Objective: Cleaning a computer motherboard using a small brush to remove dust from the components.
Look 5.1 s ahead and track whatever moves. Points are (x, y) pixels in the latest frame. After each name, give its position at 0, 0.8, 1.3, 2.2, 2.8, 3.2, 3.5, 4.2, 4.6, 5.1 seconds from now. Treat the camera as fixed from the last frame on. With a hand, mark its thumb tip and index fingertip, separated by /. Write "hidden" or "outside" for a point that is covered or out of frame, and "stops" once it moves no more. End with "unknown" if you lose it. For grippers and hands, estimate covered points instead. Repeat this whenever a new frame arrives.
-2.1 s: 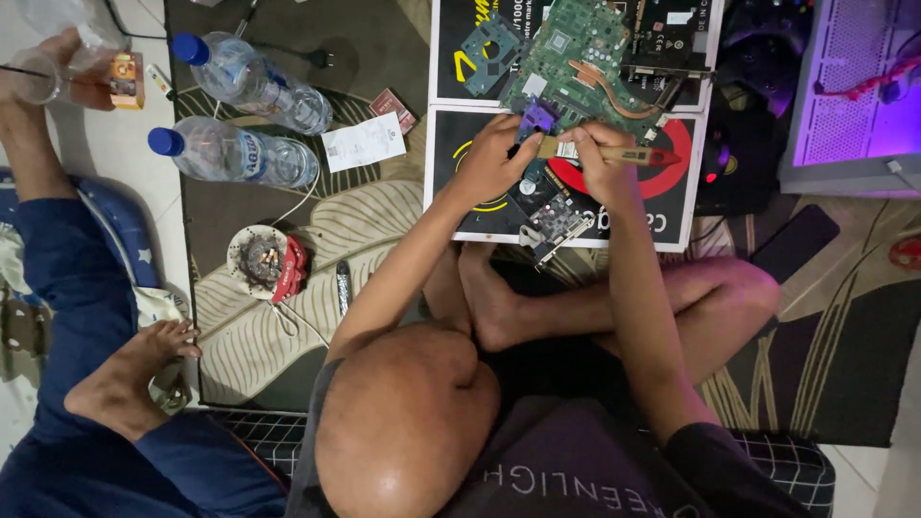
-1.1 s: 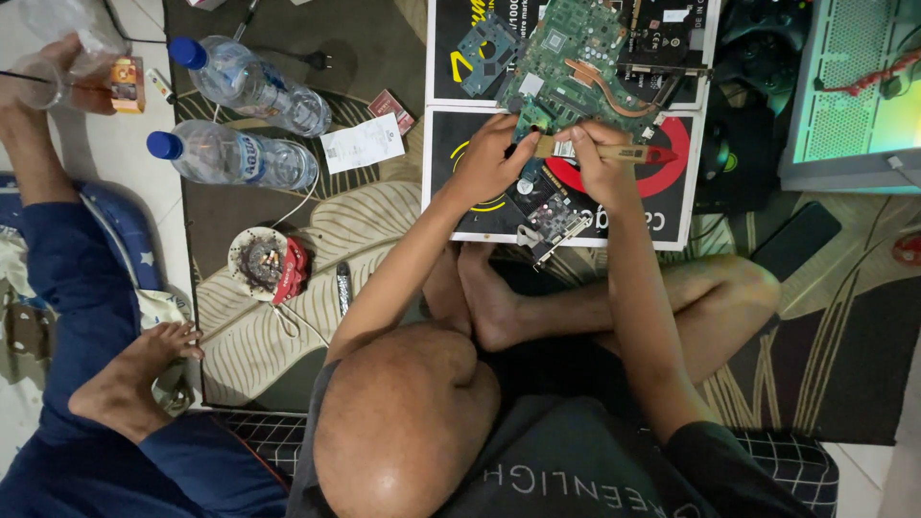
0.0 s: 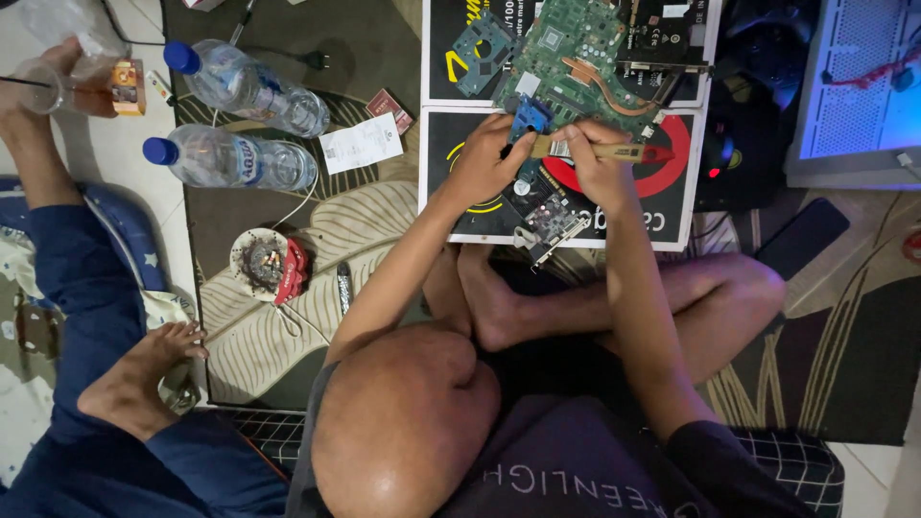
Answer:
small wooden-handled paintbrush: (599, 150) (601, 152) (603, 151) (609, 149) (597, 162) (601, 154) (599, 155) (609, 143) (599, 154) (591, 174)
small blue metal bracket plate: (530, 118) (535, 118) (540, 119) (543, 121) (545, 119) (543, 117) (543, 118) (542, 138) (542, 125) (542, 123)
left hand: (534, 137)/(525, 155) (536, 135)/(527, 154) (538, 135)/(525, 156) (537, 133)/(525, 160) (537, 131)/(528, 156) (531, 129)/(531, 156) (530, 128)/(530, 155) (529, 151)/(547, 148) (526, 147)/(544, 151) (524, 141)/(527, 158)
right hand: (569, 129)/(552, 137) (569, 130)/(555, 139) (568, 134)/(562, 148) (582, 126)/(563, 133) (567, 136)/(554, 143) (571, 127)/(556, 133) (564, 134)/(551, 141) (585, 114)/(572, 117) (566, 133)/(554, 138) (563, 169)/(547, 171)

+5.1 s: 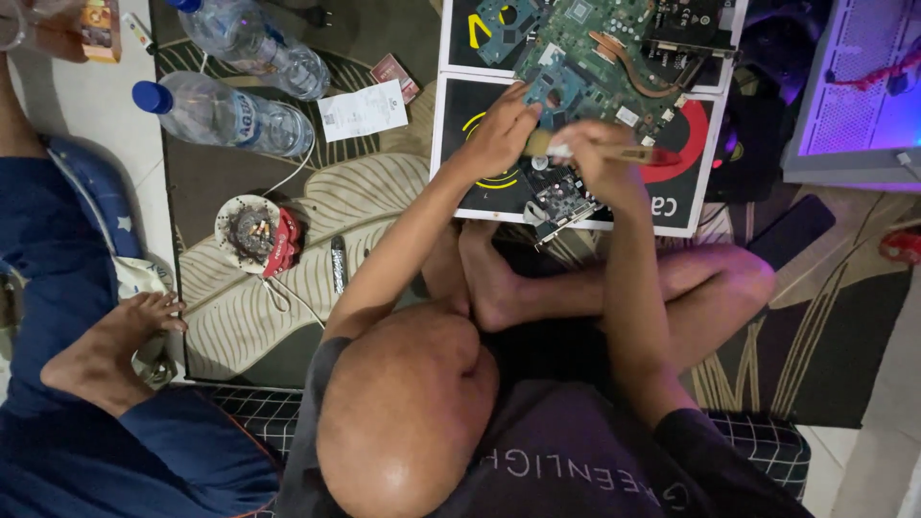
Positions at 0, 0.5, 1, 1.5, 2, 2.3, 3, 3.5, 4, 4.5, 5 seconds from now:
small wooden-handled paintbrush: (602, 150) (622, 138) (617, 126) (615, 124) (615, 127) (616, 126) (615, 130) stops
left hand: (538, 108)/(537, 128) (538, 108)/(532, 128) (537, 113)/(529, 131) (536, 113)/(531, 132) (537, 113)/(532, 131) (537, 115)/(524, 134) (540, 117)/(534, 131) (539, 117)/(535, 129) (541, 117)/(536, 128) (543, 121)/(542, 126) (542, 121)/(554, 118)
right hand: (573, 143)/(556, 144) (601, 109)/(585, 114) (597, 105)/(582, 101) (593, 102)/(578, 98) (587, 100)/(573, 103) (592, 101)/(578, 100) (594, 105)/(579, 106) (589, 105)/(575, 109) (593, 104)/(576, 106) (591, 108)/(577, 112) (588, 109)/(575, 116)

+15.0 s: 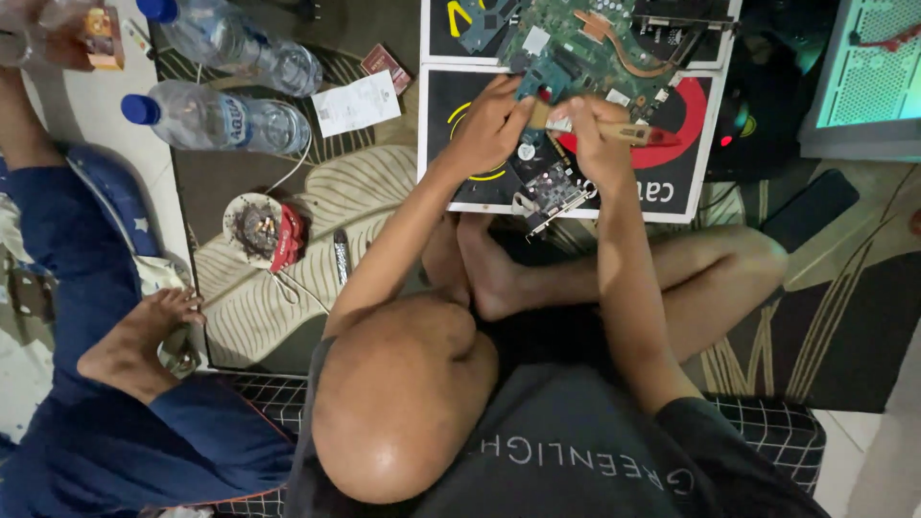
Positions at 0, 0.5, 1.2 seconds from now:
small wooden-handled paintbrush: (604, 128) (611, 122) (619, 114)
right hand: (576, 103)/(554, 115) (582, 99)/(565, 106) (588, 90)/(569, 92)

